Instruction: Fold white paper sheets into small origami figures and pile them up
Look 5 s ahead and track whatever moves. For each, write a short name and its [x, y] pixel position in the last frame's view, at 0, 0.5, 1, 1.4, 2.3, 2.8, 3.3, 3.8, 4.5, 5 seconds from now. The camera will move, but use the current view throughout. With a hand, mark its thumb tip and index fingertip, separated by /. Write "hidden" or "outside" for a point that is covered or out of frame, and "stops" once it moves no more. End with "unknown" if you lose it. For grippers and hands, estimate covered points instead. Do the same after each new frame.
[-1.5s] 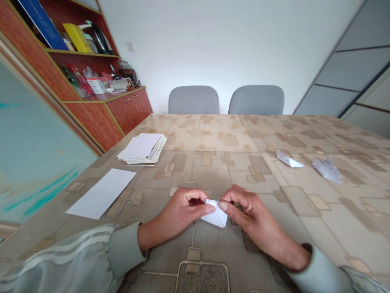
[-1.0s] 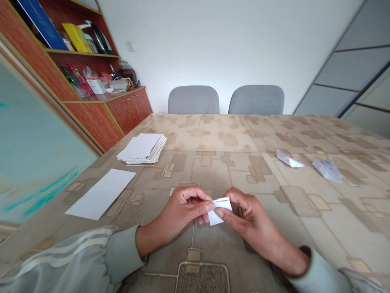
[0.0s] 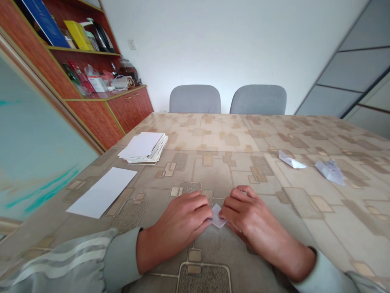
white origami paper boat: [217, 216] [217, 216] [217, 216] [219, 218] [220, 216] [220, 213] [222, 205] [216, 205] stops
left hand: [216, 217]/[208, 223] [209, 219]/[204, 228] [210, 215]/[203, 220] [216, 221]/[215, 221] [216, 210]/[217, 216] [212, 206]/[212, 211] [213, 206]/[212, 208] [220, 210]/[219, 209] [221, 210]/[218, 206] [219, 206]/[218, 211]
right hand: [217, 219]/[228, 223] [225, 222]/[227, 225] [227, 216]/[232, 223] [220, 216]/[222, 223] [222, 214]/[223, 223] [227, 214]/[225, 223] [227, 209]/[222, 212] [218, 216]/[215, 208] [218, 214]/[218, 209] [222, 212]/[218, 206]

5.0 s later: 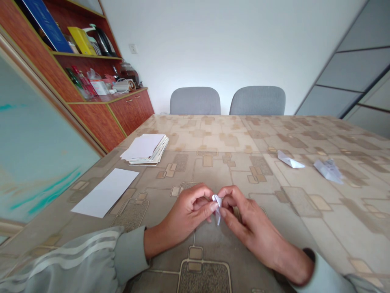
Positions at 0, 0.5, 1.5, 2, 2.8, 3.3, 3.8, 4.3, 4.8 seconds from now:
white origami paper boat: [218, 206] [218, 203] [218, 205] [219, 209] [224, 211] [223, 209] [224, 204] [220, 208] [221, 206]
left hand: [219, 205]/[218, 210] [216, 208]/[217, 209] [213, 212]/[214, 202] [212, 210]/[220, 212] [227, 217]/[221, 217] [225, 212]/[220, 216] [223, 207]/[220, 212] [219, 202]/[217, 209] [220, 204]/[216, 210]
right hand: [222, 211]/[218, 205] [226, 212]/[216, 203] [226, 209]/[219, 212] [222, 203]/[223, 204] [226, 199]/[230, 212] [225, 202]/[229, 214] [229, 197]/[234, 209] [225, 203]/[231, 214] [226, 201]/[227, 212]

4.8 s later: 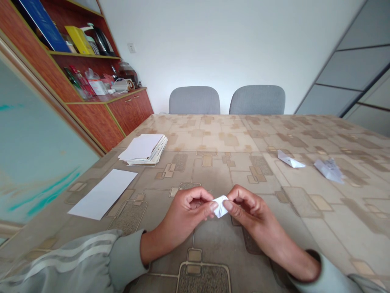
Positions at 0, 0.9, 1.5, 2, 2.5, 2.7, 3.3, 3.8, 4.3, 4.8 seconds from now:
white origami paper boat: [220, 207] [219, 205] [221, 214] [220, 194] [220, 198] [222, 197] [220, 202] [221, 206] [223, 200] [226, 197]
left hand: [219, 205]/[215, 211] [217, 204]/[214, 208] [218, 206]/[218, 208] [206, 187]/[206, 191] [205, 188]/[203, 191] [212, 196]/[206, 192] [217, 203]/[213, 194] [219, 205]/[215, 199] [215, 194]/[214, 195] [212, 190]/[216, 190]
right hand: [225, 202]/[226, 213] [223, 205]/[226, 211] [222, 206]/[226, 216] [237, 189]/[238, 195] [226, 210]/[225, 207] [226, 204]/[226, 209] [224, 205]/[226, 203] [224, 206]/[228, 214] [232, 198]/[234, 208] [239, 194]/[238, 204]

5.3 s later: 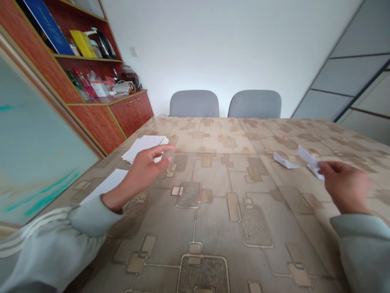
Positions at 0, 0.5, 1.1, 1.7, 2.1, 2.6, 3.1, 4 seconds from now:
white origami paper boat: [308, 159] [311, 169] stops
small white origami boat: [285, 161] [285, 161] [297, 162] stops
white paper sheet with handwriting: [141, 145] [141, 145] [147, 148] [207, 186] [218, 197] [224, 204] [222, 207] [216, 206]
right hand: [315, 165]/[316, 171] [319, 167]/[318, 169] [301, 167]/[297, 171] [230, 206]/[223, 182] [227, 201]/[223, 199] [229, 198]/[220, 184] [247, 236]/[227, 206] [219, 212]/[226, 213]

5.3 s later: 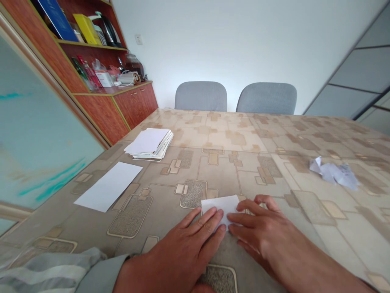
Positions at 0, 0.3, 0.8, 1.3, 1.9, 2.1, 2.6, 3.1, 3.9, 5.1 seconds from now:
white paper sheet with handwriting: [221, 210] [223, 214] [220, 211] [218, 218] [219, 227] [220, 225] [218, 209] [218, 210] [217, 221] [219, 216]
left hand: outside/[227, 231] outside/[217, 235] [216, 256]/[215, 231] [212, 216]/[214, 221] [213, 232]/[214, 233] [212, 227]/[211, 233] [207, 208]/[212, 198] [210, 210]/[215, 198] [215, 236]/[208, 233] [215, 218]/[202, 215]
right hand: [235, 230]/[228, 234] [252, 238]/[250, 246] [230, 229]/[230, 233] [225, 220]/[222, 223] [222, 225]/[229, 232] [226, 229]/[234, 237] [228, 215]/[236, 222] [230, 216]/[224, 205] [227, 233]/[229, 233] [223, 221]/[221, 191]

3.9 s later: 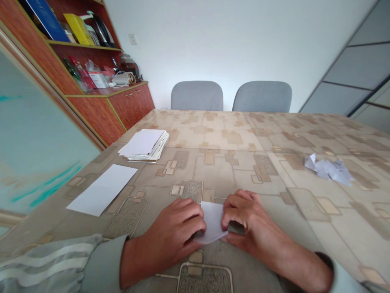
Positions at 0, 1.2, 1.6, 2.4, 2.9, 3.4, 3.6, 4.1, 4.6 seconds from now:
white paper sheet with handwriting: [213, 221] [215, 216] [214, 215] [214, 215] [215, 217] [218, 210] [216, 211] [213, 206] [212, 205]
left hand: [211, 236]/[204, 233] [212, 218]/[198, 215] [210, 218]/[207, 201] [198, 238]/[210, 231] [209, 229]/[216, 207] [224, 219]/[224, 207] [215, 210]/[207, 217] [209, 222]/[204, 224] [207, 216]/[199, 217]
right hand: [224, 233]/[225, 232] [220, 220]/[217, 191] [229, 222]/[227, 187] unknown

